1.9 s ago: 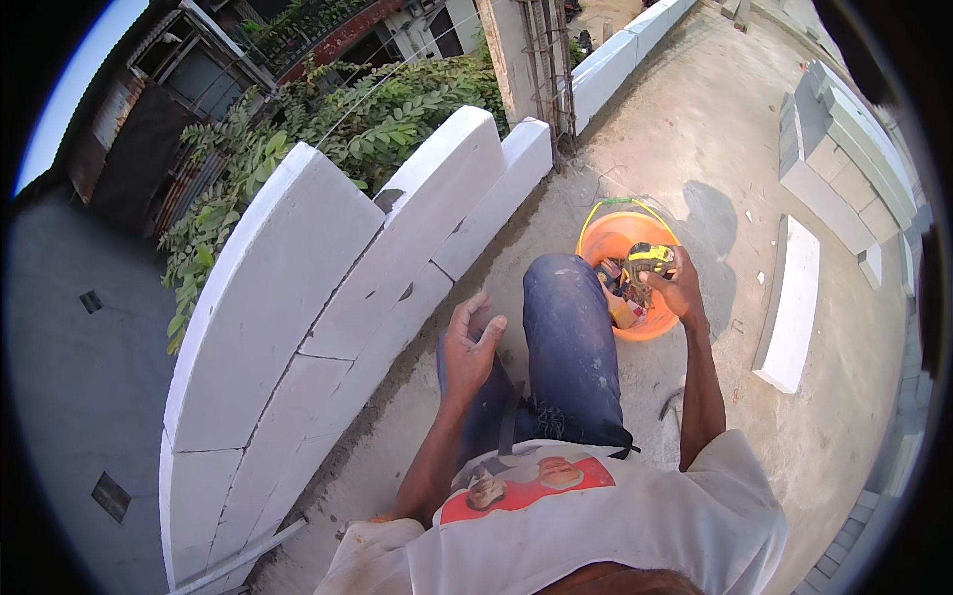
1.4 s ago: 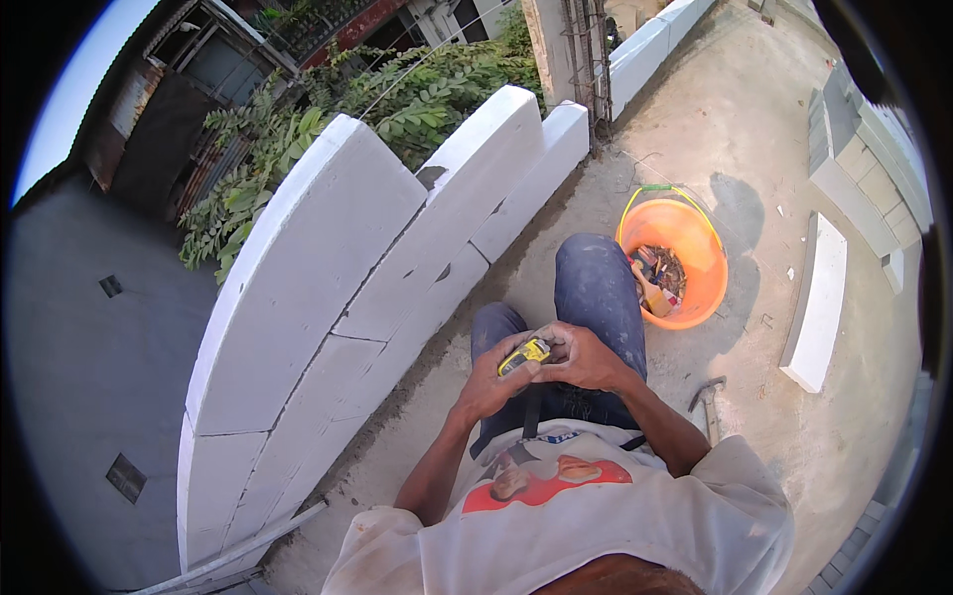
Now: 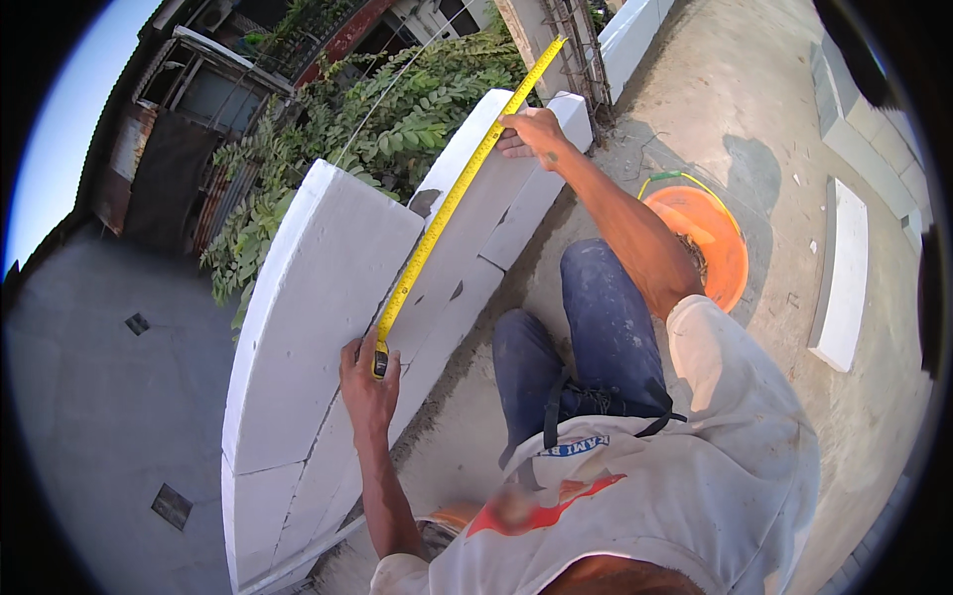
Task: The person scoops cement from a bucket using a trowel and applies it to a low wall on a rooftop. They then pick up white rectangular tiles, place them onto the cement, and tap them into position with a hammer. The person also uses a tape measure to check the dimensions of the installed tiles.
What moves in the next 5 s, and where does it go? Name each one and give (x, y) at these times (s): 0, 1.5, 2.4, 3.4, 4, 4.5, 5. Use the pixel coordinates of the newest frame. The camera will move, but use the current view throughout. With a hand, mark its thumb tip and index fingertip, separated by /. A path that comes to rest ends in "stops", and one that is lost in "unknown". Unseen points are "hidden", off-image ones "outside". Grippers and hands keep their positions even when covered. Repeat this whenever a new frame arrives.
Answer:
yellow and black tape measure: (380, 360) (377, 350) (374, 350) (372, 349) (385, 357) (491, 405) (468, 412)
left hand: (394, 358)/(372, 331) (393, 350)/(371, 326) (391, 348)/(369, 320) (388, 348)/(365, 322) (404, 355)/(379, 331) (509, 418)/(480, 384) (488, 409)/(454, 400)
right hand: (501, 118)/(501, 121) (506, 116)/(504, 118) (506, 112)/(509, 118) (500, 103)/(505, 114) (512, 103)/(513, 110) (508, 348)/(506, 349) (568, 354)/(564, 341)

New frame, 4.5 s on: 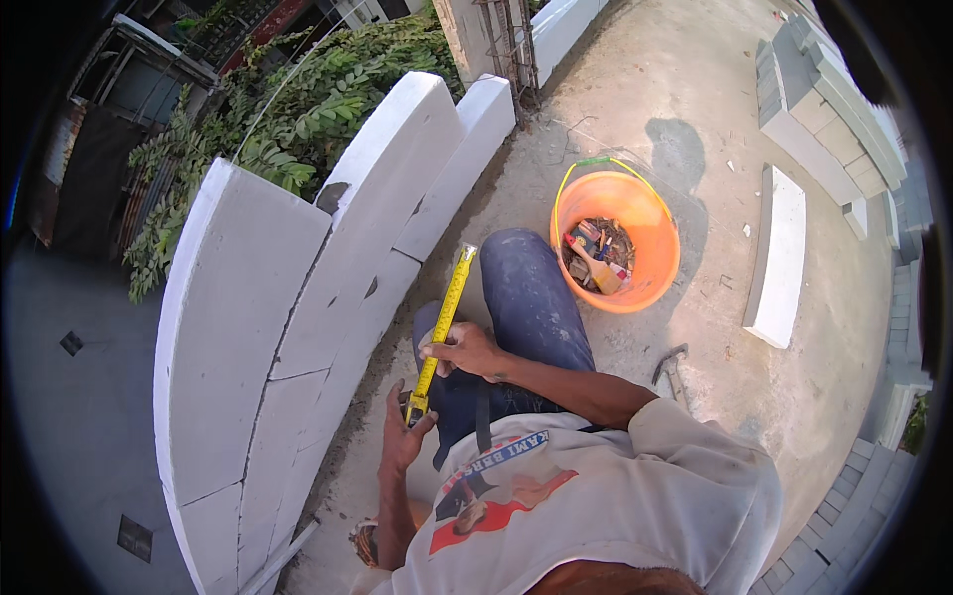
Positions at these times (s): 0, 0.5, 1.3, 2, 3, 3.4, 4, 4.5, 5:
yellow and black tape measure: (415, 406) (394, 411) (433, 416) (420, 431) (425, 434) stops
orange tool bucket: (615, 241) (615, 241) (615, 241) (659, 278) (733, 333) stops
wooden-handled trowel: hidden hidden hidden hidden hidden (433, 557) (433, 557) (429, 554) (393, 561)
left hand: (435, 418)/(402, 384) (415, 406)/(379, 399) (448, 422)/(411, 408) (435, 434)/(404, 419) (450, 436)/(419, 424) (475, 500)/(486, 487) outside (557, 594)/outside (562, 588)/(565, 594)
right hand: (426, 347)/(425, 347) (489, 350)/(484, 337) (639, 317)/(660, 307) (700, 319)/(700, 320) (541, 367)/(529, 321) (581, 411)/(587, 369) (531, 530)/(521, 510) (452, 553)/(467, 542) (403, 552)/(414, 530)

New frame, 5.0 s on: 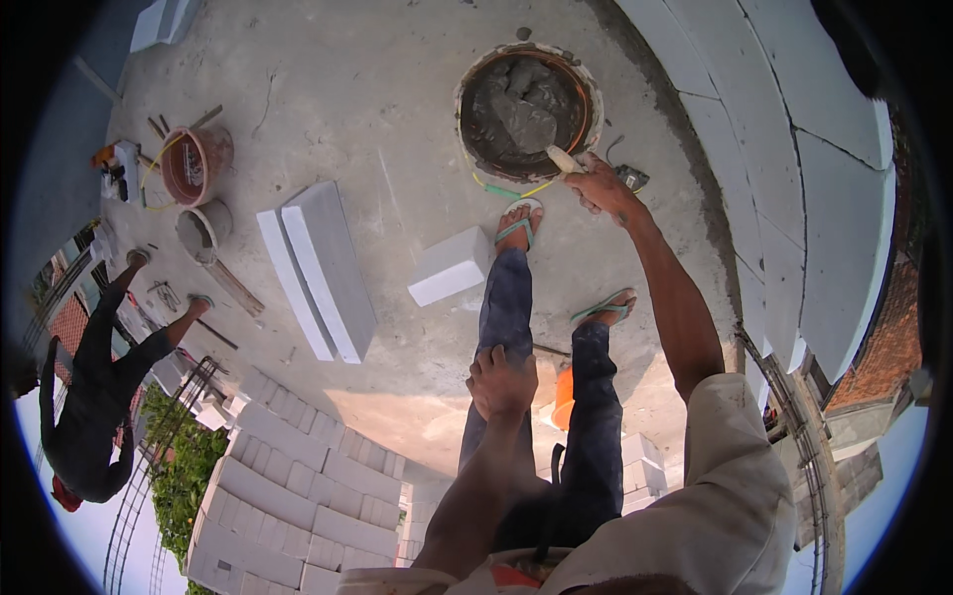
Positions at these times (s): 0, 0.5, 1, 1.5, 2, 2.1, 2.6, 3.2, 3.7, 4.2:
cement-filled orange bucket: (529, 115) (529, 115) (529, 115) (529, 115) (527, 120) (552, 155) (692, 348) (689, 379) stops
wooden-handled trowel: (542, 138) (638, 139) (599, 115) (663, 300) (638, 436) (627, 438) (636, 447) (645, 439) (679, 403) (692, 385)
left hand: (530, 362)/(497, 349) (535, 359)/(501, 346) (532, 363)/(498, 348) (482, 189)/(479, 200) (507, 102)/(499, 108) (551, 149)/(529, 144) (705, 356)/(698, 361) (696, 398)/(691, 390) (703, 316)/(705, 304) (675, 272)/(690, 242)
right hand: (561, 163)/(569, 166) (665, 165)/(674, 151) (651, 150)/(651, 137) (643, 348)/(655, 346) (598, 448)/(597, 450) (589, 453)/(590, 455) (612, 458)/(601, 456) (625, 444)/(617, 444) (667, 395)/(666, 396) (676, 382)/(674, 380)

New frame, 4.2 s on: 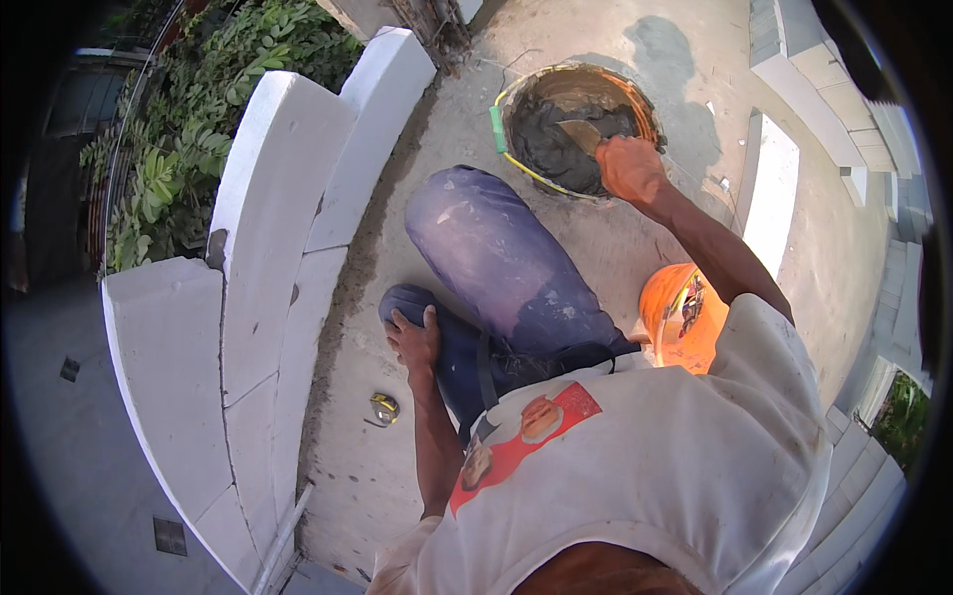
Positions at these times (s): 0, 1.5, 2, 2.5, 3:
wooden-handled trowel: (587, 140) (401, 42) (412, 42) (454, 30) (403, 98)
right hand: (608, 162)/(609, 164) (452, 50)/(438, 39) (475, 39)/(439, 20) (509, 45)/(485, 19) (425, 99)/(442, 94)

